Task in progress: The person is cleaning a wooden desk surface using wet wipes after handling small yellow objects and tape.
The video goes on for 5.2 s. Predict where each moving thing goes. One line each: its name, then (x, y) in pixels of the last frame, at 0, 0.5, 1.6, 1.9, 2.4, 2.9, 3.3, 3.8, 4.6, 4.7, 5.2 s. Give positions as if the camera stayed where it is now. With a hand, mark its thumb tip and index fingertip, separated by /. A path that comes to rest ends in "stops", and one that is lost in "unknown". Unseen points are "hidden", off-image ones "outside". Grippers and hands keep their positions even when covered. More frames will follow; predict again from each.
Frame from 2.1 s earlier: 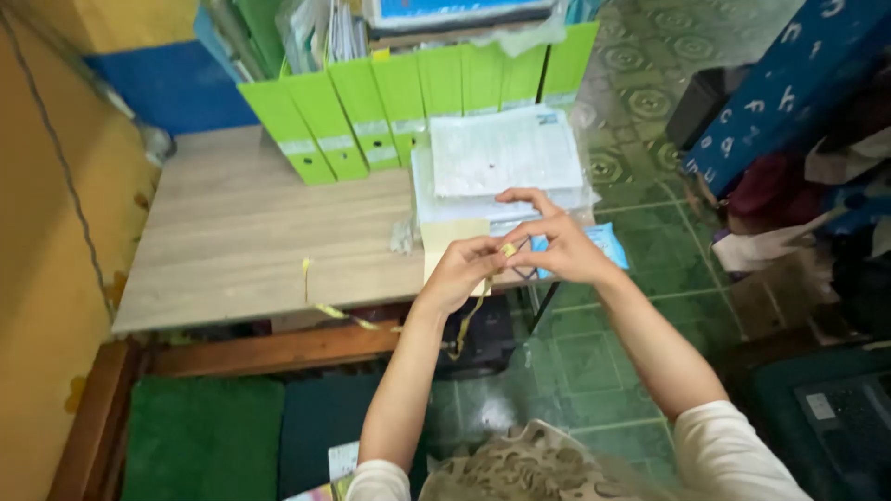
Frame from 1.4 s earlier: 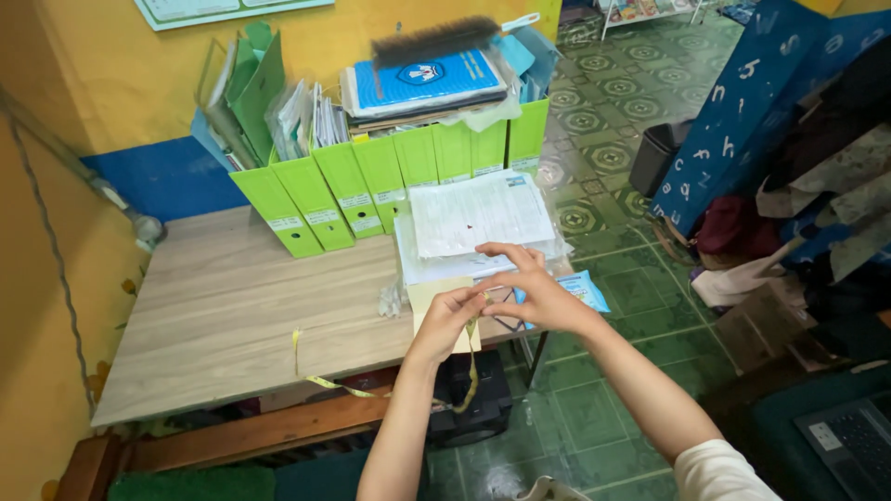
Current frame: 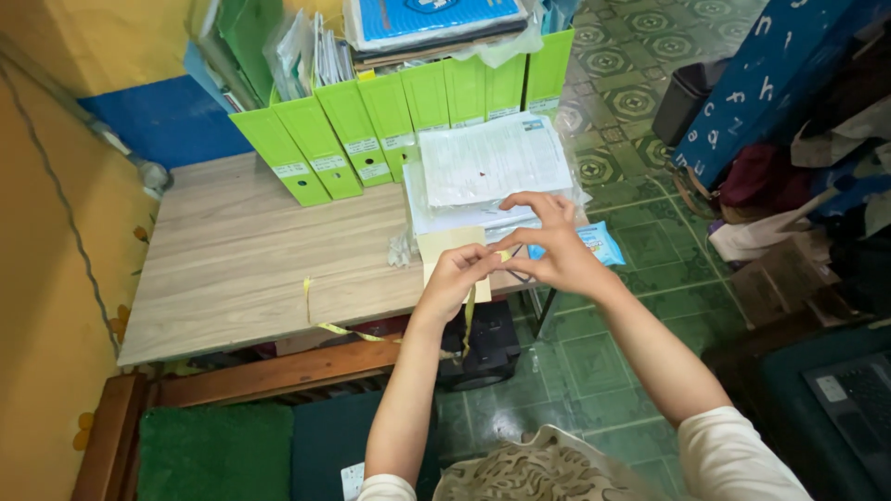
yellow measuring tape: (504, 257) (500, 250) (510, 262) (514, 253) (510, 267) (518, 270) (517, 282) (519, 266) (522, 279) (519, 276) (522, 268)
left hand: (496, 259)/(501, 262) (490, 252)/(481, 250) (504, 261)/(511, 271) (505, 265)/(515, 250) (509, 274)/(514, 270) (509, 281)/(520, 274) (511, 286)/(526, 278) (509, 275)/(513, 278) (517, 278)/(530, 275) (512, 274)/(523, 274) (512, 267)/(524, 270)
right hand: (502, 270)/(497, 251) (499, 267)/(495, 239) (512, 279)/(507, 256) (514, 269)/(509, 232) (512, 281)/(503, 264) (517, 286)/(509, 269) (520, 294)/(511, 276) (516, 287)/(511, 259) (521, 290)/(517, 270) (515, 290)/(512, 265) (521, 285)/(519, 258)

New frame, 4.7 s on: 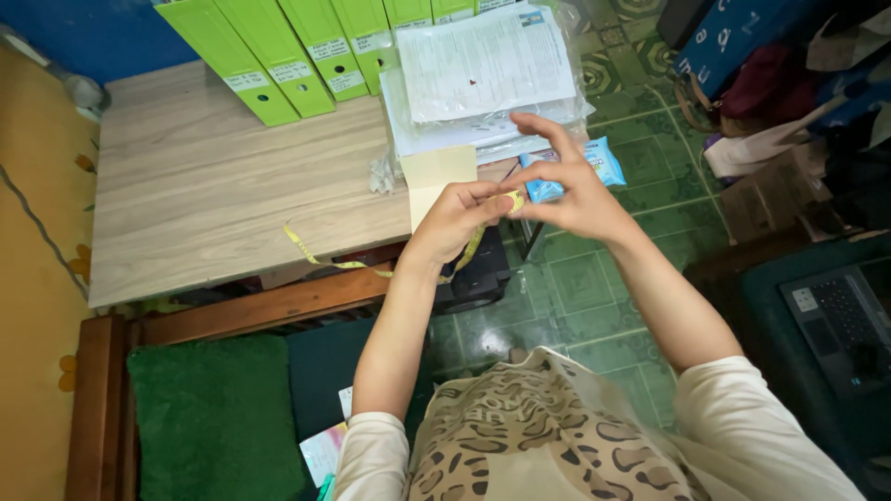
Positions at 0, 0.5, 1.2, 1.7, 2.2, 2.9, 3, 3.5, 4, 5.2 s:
yellow measuring tape: (515, 202) (518, 192) (521, 190) (518, 175) (503, 164) (505, 157) (512, 162) (507, 170) (497, 178) (523, 175)
left hand: (507, 199)/(518, 199) (506, 191)/(519, 194) (508, 195)/(494, 198) (507, 176)/(511, 176) (490, 169)/(500, 167) (496, 168)/(505, 165) (497, 171)/(504, 174) (496, 174)/(502, 179) (498, 174)/(508, 167) (513, 182)/(527, 173)
right hand: (511, 218)/(508, 189) (518, 212)/(516, 181) (527, 204)/(521, 184) (520, 189)/(514, 165) (507, 184)/(501, 150) (516, 171)/(509, 149) (520, 175)/(515, 154) (509, 185)/(506, 158) (501, 191)/(494, 160) (521, 191)/(520, 167)

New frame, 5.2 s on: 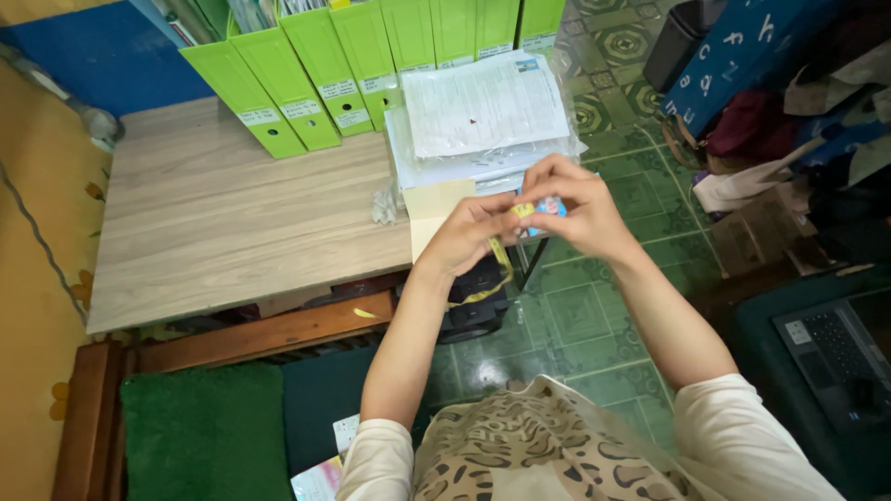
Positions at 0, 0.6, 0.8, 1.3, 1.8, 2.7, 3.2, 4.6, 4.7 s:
yellow measuring tape: (523, 210) (525, 211) (525, 214) (529, 212) (532, 217) (541, 212) (542, 227) (542, 238) (538, 236)
left hand: (513, 216)/(527, 207) (517, 218)/(520, 216) (519, 220)/(532, 214) (523, 219)/(531, 220) (524, 221)/(538, 214) (529, 226)/(545, 208) (541, 225)/(538, 240) (534, 251)/(549, 244) (530, 245)/(540, 244)
right hand: (522, 225)/(520, 202) (529, 226)/(519, 198) (533, 228)/(527, 204) (536, 224)/(532, 202) (539, 229)/(535, 209) (544, 220)/(544, 198) (544, 239)/(538, 213) (542, 253)/(541, 230) (539, 248)/(537, 212)

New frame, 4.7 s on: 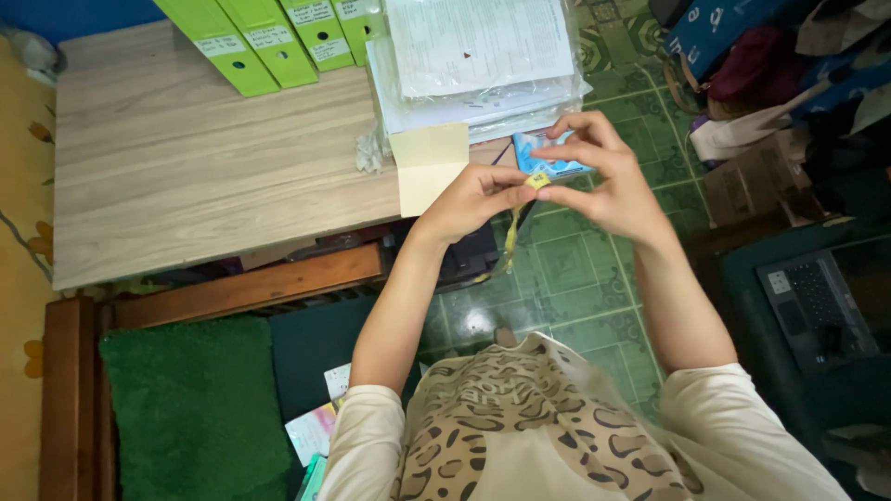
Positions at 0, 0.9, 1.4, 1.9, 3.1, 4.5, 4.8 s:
yellow measuring tape: (537, 182) (551, 198) (553, 199) (548, 197) (548, 212) (551, 201) (558, 200)
left hand: (528, 192)/(538, 191) (539, 208)/(554, 199) (544, 200)/(542, 214) (541, 201)/(538, 217) (543, 206)/(547, 216) (538, 204)/(542, 208) (542, 209)/(553, 207)
right hand: (539, 196)/(538, 155) (544, 216)/(543, 192) (557, 210)/(553, 192) (547, 211)/(548, 195) (551, 217)/(551, 191) (547, 217)/(545, 190) (560, 218)/(555, 186)

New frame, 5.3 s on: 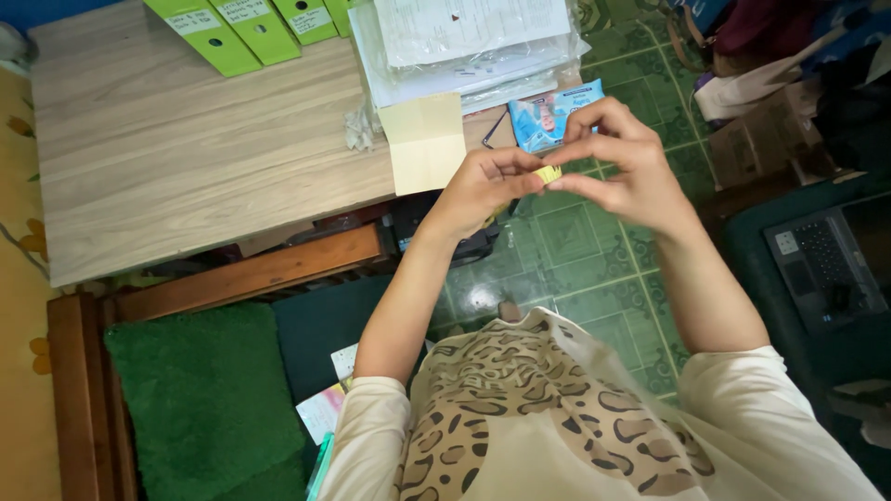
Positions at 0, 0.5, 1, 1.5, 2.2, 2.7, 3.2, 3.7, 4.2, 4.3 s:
right hand: (553, 187)/(554, 157) (553, 181)/(549, 152) (554, 184)/(541, 159) (554, 191)/(551, 163) (561, 174)/(557, 140) (556, 181)/(555, 157) (549, 192)/(551, 164) (554, 175)/(552, 157) (542, 181)/(539, 153) (537, 181)/(534, 150)

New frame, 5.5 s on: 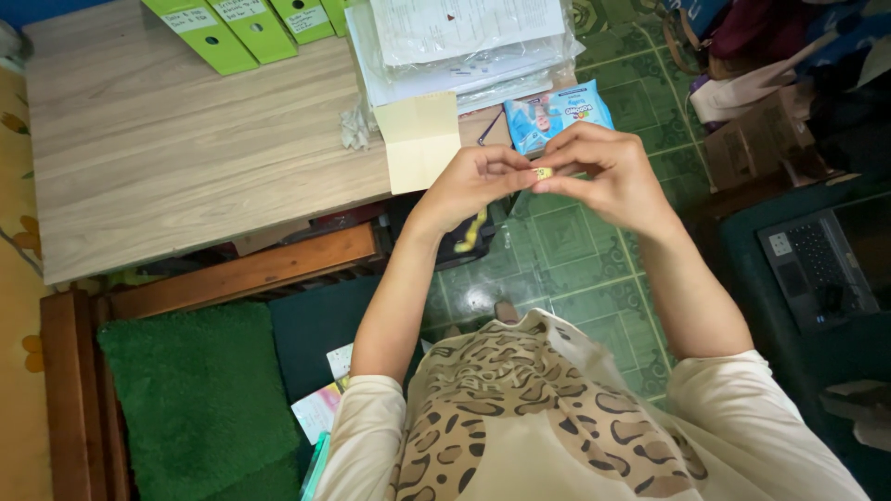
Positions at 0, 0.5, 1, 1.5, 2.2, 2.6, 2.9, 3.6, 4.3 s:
right hand: (541, 184)/(538, 161) (544, 187)/(539, 164) (538, 187)/(540, 165) (536, 190)/(531, 163) (537, 193)/(537, 169) (538, 193)/(540, 169) (535, 196)/(536, 172) (551, 192)/(551, 173) (541, 190)/(548, 182)

